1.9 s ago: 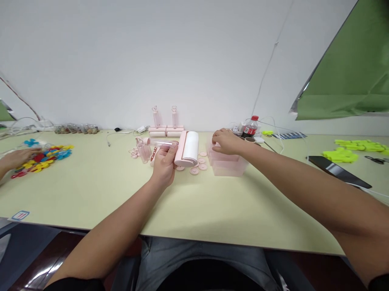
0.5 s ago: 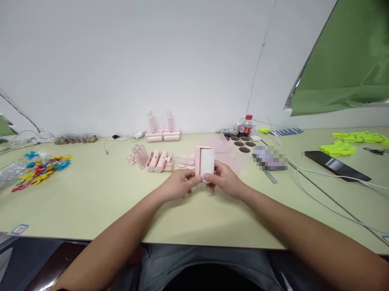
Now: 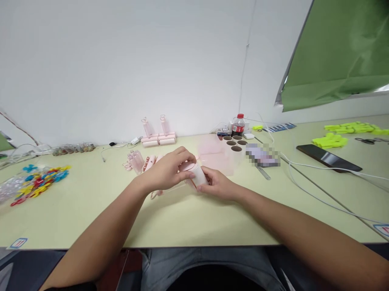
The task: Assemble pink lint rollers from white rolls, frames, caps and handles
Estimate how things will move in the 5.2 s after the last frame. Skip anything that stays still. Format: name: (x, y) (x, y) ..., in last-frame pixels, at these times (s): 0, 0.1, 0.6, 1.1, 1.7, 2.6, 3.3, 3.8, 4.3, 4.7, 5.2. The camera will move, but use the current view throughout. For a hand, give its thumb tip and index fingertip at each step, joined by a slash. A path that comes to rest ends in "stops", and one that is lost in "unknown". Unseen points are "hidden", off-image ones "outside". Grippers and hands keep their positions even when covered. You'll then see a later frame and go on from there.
white paper roll: (198, 175) (198, 176) (196, 184) (195, 183) (196, 177) (205, 165) (201, 171) (196, 173) (193, 167) (193, 167) (194, 161)
pink roller frame: (190, 178) (189, 176) (188, 181) (188, 180) (191, 180) (179, 203) (173, 195) stops
clear pink handle: (172, 187) (173, 191) (173, 199) (171, 197) (172, 189) hidden hidden hidden (165, 190) stops
pink heart-shaped handle cap: (155, 195) (157, 197) (157, 208) (156, 205) (156, 196) hidden hidden hidden hidden hidden hidden
round pink end cap: hidden hidden hidden hidden hidden (204, 155) (195, 163) (186, 169) (179, 162) stops
round pink end cap: hidden hidden hidden hidden hidden hidden hidden hidden (206, 172) (207, 171) (209, 161)
left hand: (194, 174)/(194, 165) (194, 179)/(192, 170) (190, 190)/(187, 180) (186, 190)/(185, 180) (184, 176)/(186, 174) (182, 178)/(193, 178) (184, 161)/(187, 160) (192, 174)/(187, 166) (183, 161)/(178, 158) stops
right hand: (197, 188)/(195, 180) (196, 190)/(194, 181) (195, 195)/(191, 188) (192, 194)/(188, 186) (191, 189)/(189, 180) (197, 175)/(199, 168) (197, 182)/(195, 172) (196, 184)/(195, 171) (205, 170)/(196, 161) (204, 170)/(197, 162) (210, 158)/(208, 156)

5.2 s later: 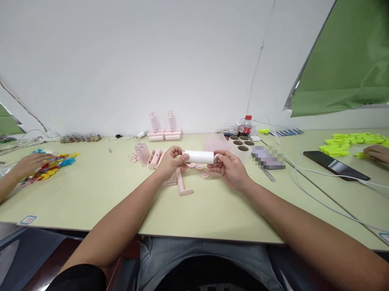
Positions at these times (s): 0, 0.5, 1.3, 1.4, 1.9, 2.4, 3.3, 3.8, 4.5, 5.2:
white paper roll: (199, 157) (189, 147) (209, 156) (211, 157) (270, 133) (254, 157) (251, 155) stops
pink roller frame: (181, 183) (181, 183) (181, 183) (181, 183) (181, 183) (181, 185) (185, 167) (201, 164) (210, 185) (206, 177)
clear pink handle: (170, 183) (170, 183) hidden hidden hidden hidden (168, 180) (188, 169) (194, 179) (191, 168)
pink heart-shaped handle cap: hidden hidden hidden hidden (146, 187) (149, 186) (155, 185) hidden hidden hidden
round pink end cap: (184, 156) (187, 159) (193, 163) (196, 165) (198, 168) (197, 176) (197, 176) hidden hidden hidden
round pink end cap: (215, 158) (206, 174) stops
left hand: (190, 155)/(181, 153) (180, 144)/(175, 148) (198, 161)/(192, 159) (201, 166)/(195, 161) (202, 171)/(195, 167) (185, 169)/(181, 172) (176, 176)/(172, 174) (197, 172)/(192, 172) (206, 188)/(201, 175) (199, 174)/(198, 158)
right hand: (216, 155)/(214, 153) (205, 172)/(203, 174) (206, 165)/(206, 161) (208, 164)/(210, 159) (262, 138)/(273, 133) (249, 163)/(254, 156) (274, 162)/(271, 146) (275, 145)/(275, 139) (206, 180)/(198, 184) (201, 173)/(204, 177)

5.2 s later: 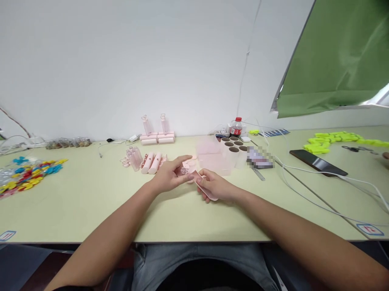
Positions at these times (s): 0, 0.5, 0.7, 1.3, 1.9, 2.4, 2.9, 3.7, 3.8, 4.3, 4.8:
pink roller frame: (198, 179) (192, 180) (183, 165) (160, 163) stops
clear pink handle: (184, 171) (177, 163) (163, 152) (134, 144) (134, 146) (174, 161) (170, 162) (126, 160) (128, 161) stops
pink heart-shaped handle cap: hidden hidden hidden hidden hidden (185, 174) (187, 175) (180, 189) stops
left hand: (192, 176)/(191, 160) (187, 162)/(184, 164) (173, 152)/(170, 149) (144, 139)/(143, 142) (140, 135)/(142, 142) (174, 149)/(179, 158) (163, 142)/(170, 157) (130, 170)/(124, 167) (131, 171)/(126, 167) (130, 174)/(131, 167) (171, 185)/(171, 181)
right hand: (194, 176)/(197, 180) (193, 175)/(185, 168) (184, 162)/(179, 149) (159, 157)/(164, 156) (165, 151)/(164, 145) (183, 169)/(184, 178) (185, 178)/(190, 184) (178, 194)/(181, 197) (178, 194)/(181, 197) (178, 194)/(180, 196) (178, 196)/(182, 198)

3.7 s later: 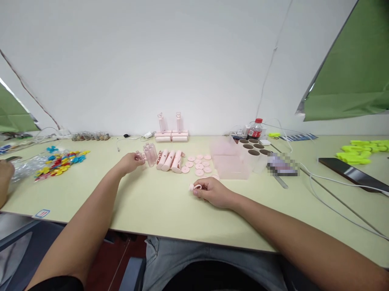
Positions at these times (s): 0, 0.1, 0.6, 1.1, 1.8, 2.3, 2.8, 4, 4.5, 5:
pink heart-shaped handle cap: (195, 188) (196, 187) (195, 188) (196, 190) (135, 169) (138, 158) (139, 158) hidden hidden hidden
pink roller frame with clear handle: hidden hidden hidden hidden hidden hidden hidden hidden (168, 135) (216, 141)
left hand: (146, 165)/(141, 162) (147, 166)/(143, 161) (145, 169)/(146, 162) (187, 183)/(186, 179) (140, 171)/(136, 174) (142, 161)/(138, 159) (135, 157)/(132, 150) (177, 125)/(180, 114) (173, 115)/(174, 117) (179, 137)/(176, 141)
right hand: (193, 193)/(195, 196) (193, 192)/(195, 195) (193, 193)/(194, 195) (193, 195)/(196, 197) (194, 196)/(191, 195) (194, 195)/(191, 194) (193, 195)/(190, 194) (191, 196)/(186, 194) (192, 192)/(187, 190) (226, 151)/(230, 135)

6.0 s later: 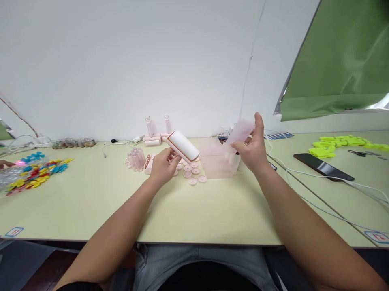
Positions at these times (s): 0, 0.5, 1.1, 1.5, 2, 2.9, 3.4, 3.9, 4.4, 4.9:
translucent pink roller cover: (239, 135) (233, 145) (219, 152) stops
white paper roll: (184, 145) (186, 146) (188, 144) (189, 146) (192, 149) (200, 167) (199, 167) (198, 169) (198, 166) (200, 165)
pink roller frame with clear handle: (179, 151) (180, 152) (180, 151) (181, 153) (182, 155) (190, 170) (195, 178) (194, 180) (191, 178) (188, 169)
left hand: (179, 157)/(178, 155) (180, 157)/(178, 155) (181, 156)/(179, 154) (182, 157)/(180, 156) (183, 159)/(182, 156) (190, 168)/(191, 153) (187, 165)/(185, 160) (187, 168)/(181, 163) (188, 163)/(179, 162) (189, 156)/(189, 158)
right hand: (232, 142)/(253, 116) (231, 147)/(231, 135) (223, 163)/(227, 170) (215, 164)/(227, 169) (212, 166)/(224, 164) (195, 176)/(196, 171) (201, 170)/(200, 169) (202, 167)/(198, 168) (201, 167)/(199, 164) (196, 174)/(198, 164)

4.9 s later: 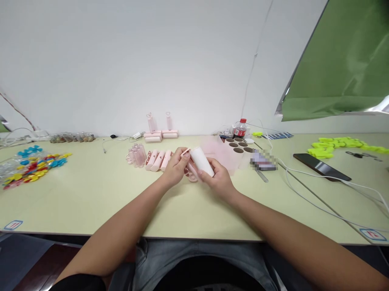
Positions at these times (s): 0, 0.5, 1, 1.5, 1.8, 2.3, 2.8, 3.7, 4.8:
white paper roll: (202, 162) (202, 166) (206, 161) (202, 165) (199, 168) (204, 161) (198, 170) (197, 169) (195, 165)
pink roller frame with clear handle: (191, 166) (191, 171) (178, 186) (179, 181) stops
left hand: (191, 153)/(191, 155) (195, 158)/(189, 160) (185, 166)/(178, 171) (180, 162)/(177, 162) (183, 150)/(183, 155) (188, 157)/(188, 155) (190, 160)/(193, 154) (193, 167)/(184, 160) (191, 155)/(188, 149)
right hand: (198, 171)/(200, 161) (196, 177)/(198, 164) (200, 171)/(203, 159) (197, 177)/(198, 163) (196, 178)/(195, 164) (198, 173)/(200, 164) (194, 180)/(192, 168) (197, 177)/(196, 167) (202, 173)/(195, 160)

